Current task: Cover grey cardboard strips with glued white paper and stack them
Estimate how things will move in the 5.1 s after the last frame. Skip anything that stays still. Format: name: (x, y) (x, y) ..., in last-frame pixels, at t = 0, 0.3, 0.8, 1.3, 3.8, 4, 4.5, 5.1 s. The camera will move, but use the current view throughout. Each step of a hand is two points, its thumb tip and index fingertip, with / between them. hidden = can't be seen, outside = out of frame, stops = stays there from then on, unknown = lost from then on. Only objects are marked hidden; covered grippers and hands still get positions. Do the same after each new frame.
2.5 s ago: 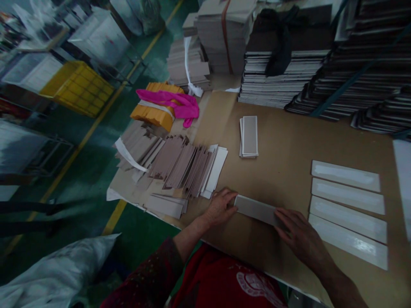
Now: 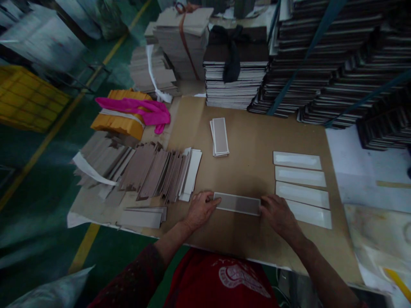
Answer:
grey cardboard strip on white paper: (237, 204) (237, 205) (236, 167) (221, 136) stops
grey cardboard strip: (140, 219) (140, 219) (140, 219) (140, 219) (141, 224) (141, 221) (185, 230) (320, 205)
left hand: (215, 206)/(221, 200) (214, 207)/(221, 201) (211, 208)/(208, 192) (212, 211)/(211, 196) (143, 232)/(145, 215) (142, 229)/(145, 215) (191, 236)/(199, 221) (261, 204)/(263, 195)
right hand: (264, 206)/(262, 199) (256, 212)/(258, 205) (245, 177)/(248, 179) (223, 145)/(229, 147) (214, 205)/(214, 205) (211, 204)/(212, 204) (198, 239)/(193, 225) (330, 239)/(332, 228)

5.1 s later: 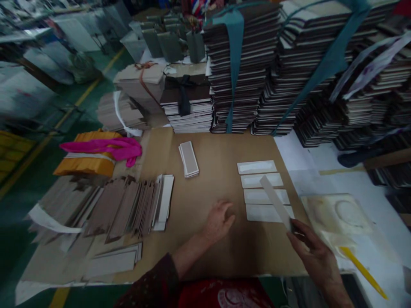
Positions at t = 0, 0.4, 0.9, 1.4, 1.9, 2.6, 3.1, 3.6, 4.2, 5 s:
grey cardboard strip: (277, 204) (295, 202) (292, 201) (256, 213) (221, 221) (215, 219) stops
glued white paper strip: (268, 213) (273, 212) (275, 216) (234, 219) (213, 221) stops
left hand: (231, 216)/(232, 206) (250, 220)/(248, 207) (253, 227)/(251, 208) (212, 229)/(213, 212) (197, 229)/(195, 210) (197, 227)/(196, 212) stops
right hand: (288, 234)/(291, 222) (308, 232)/(307, 223) (307, 230)/(305, 220) (278, 235)/(276, 221) (242, 231)/(238, 219) (236, 227)/(232, 216) stops

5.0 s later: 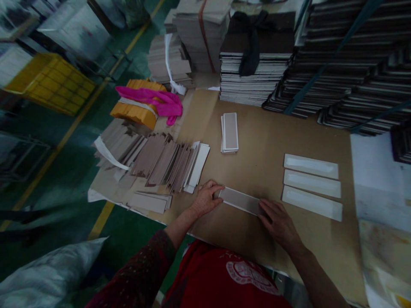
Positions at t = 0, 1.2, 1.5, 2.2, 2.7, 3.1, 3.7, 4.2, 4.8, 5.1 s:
grey cardboard strip: (241, 201) (243, 202) (243, 203) (240, 207) (236, 140) (230, 130) stops
glued white paper strip: (241, 201) (243, 202) (243, 203) (240, 207) (236, 140) (230, 130) stops
grey cardboard strip: (148, 203) (148, 203) (148, 203) (148, 203) (148, 203) (148, 203) (152, 206) (156, 212) (251, 219) (314, 220)
left hand: (221, 199)/(224, 189) (231, 212)/(238, 199) (234, 220)/(239, 202) (233, 221)/(238, 204) (200, 216)/(202, 202) (159, 218)/(158, 204) (153, 214)/(157, 201) (159, 220)/(164, 204) (260, 234)/(266, 221) (284, 196)/(285, 181)
right hand: (261, 214)/(258, 203) (254, 220)/(254, 204) (262, 213)/(260, 204) (256, 219)/(259, 218) (242, 155)/(247, 160) unknown

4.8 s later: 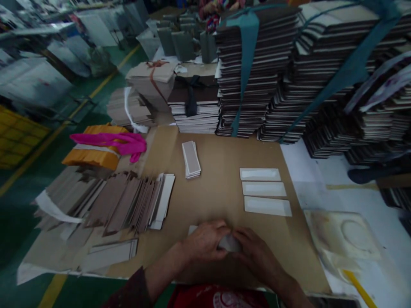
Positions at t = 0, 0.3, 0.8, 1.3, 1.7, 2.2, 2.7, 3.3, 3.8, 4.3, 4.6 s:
grey cardboard strip: (220, 240) (273, 224) (285, 223) (284, 222) (253, 223) (222, 221) (219, 221) stops
glued white paper strip: (267, 206) (267, 206) (265, 206) (261, 214) (223, 218) (219, 222) stops
left hand: (227, 253)/(231, 238) (242, 208)/(240, 194) (248, 212)/(246, 197) (243, 219)/(244, 203) (201, 226)/(204, 210) (199, 230)/(198, 211) (201, 231)/(200, 212) (201, 229)/(201, 213) stops
right hand: (242, 254)/(232, 235) (281, 248)/(283, 236) (288, 244)/(293, 238) (289, 246)/(294, 238) (270, 246)/(271, 231) (239, 232)/(236, 220) (237, 230)/(234, 218) stops

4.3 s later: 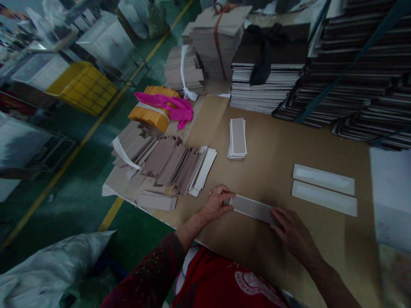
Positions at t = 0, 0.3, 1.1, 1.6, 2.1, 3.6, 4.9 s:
grey cardboard strip: (252, 209) (252, 208) (251, 208) (253, 208) (253, 207) (237, 136) (237, 136)
glued white paper strip: (252, 209) (252, 208) (252, 207) (254, 208) (253, 207) (237, 136) (237, 136)
grey cardboard strip: (154, 202) (154, 202) (154, 202) (154, 202) (154, 202) (161, 205) (188, 207)
left hand: (232, 208)/(235, 196) (232, 207)/(235, 196) (232, 208)/(235, 196) (242, 223)/(246, 204) unknown
right hand: (273, 224)/(270, 212) (273, 222)/(270, 211) (272, 223)/(270, 211) (267, 224)/(268, 211) (280, 216)/(280, 204) unknown

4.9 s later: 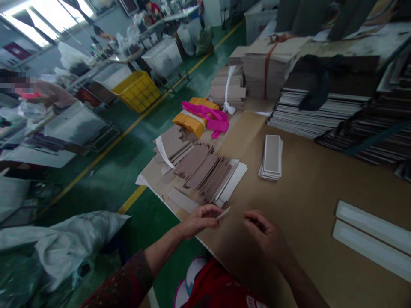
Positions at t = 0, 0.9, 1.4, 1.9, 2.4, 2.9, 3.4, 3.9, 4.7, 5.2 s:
grey cardboard strip: (218, 216) (188, 207) (191, 208) (185, 209) (223, 247) (267, 242) outside outside outside outside
glued white paper strip: (372, 250) (372, 250) (372, 250) (372, 250) (372, 250) (372, 250) (372, 250) (357, 238) (356, 233) (352, 239)
left hand: (217, 223)/(222, 213) (188, 215)/(194, 203) (188, 213)/(195, 203) (183, 213)/(186, 202) (223, 247)/(233, 241) (265, 242)/(283, 234) (304, 223)/(312, 213) (331, 236)/(331, 219) (334, 233)/(335, 216) (332, 241)/(340, 223)
right hand: (247, 222)/(244, 218) (264, 237)/(262, 236) unknown

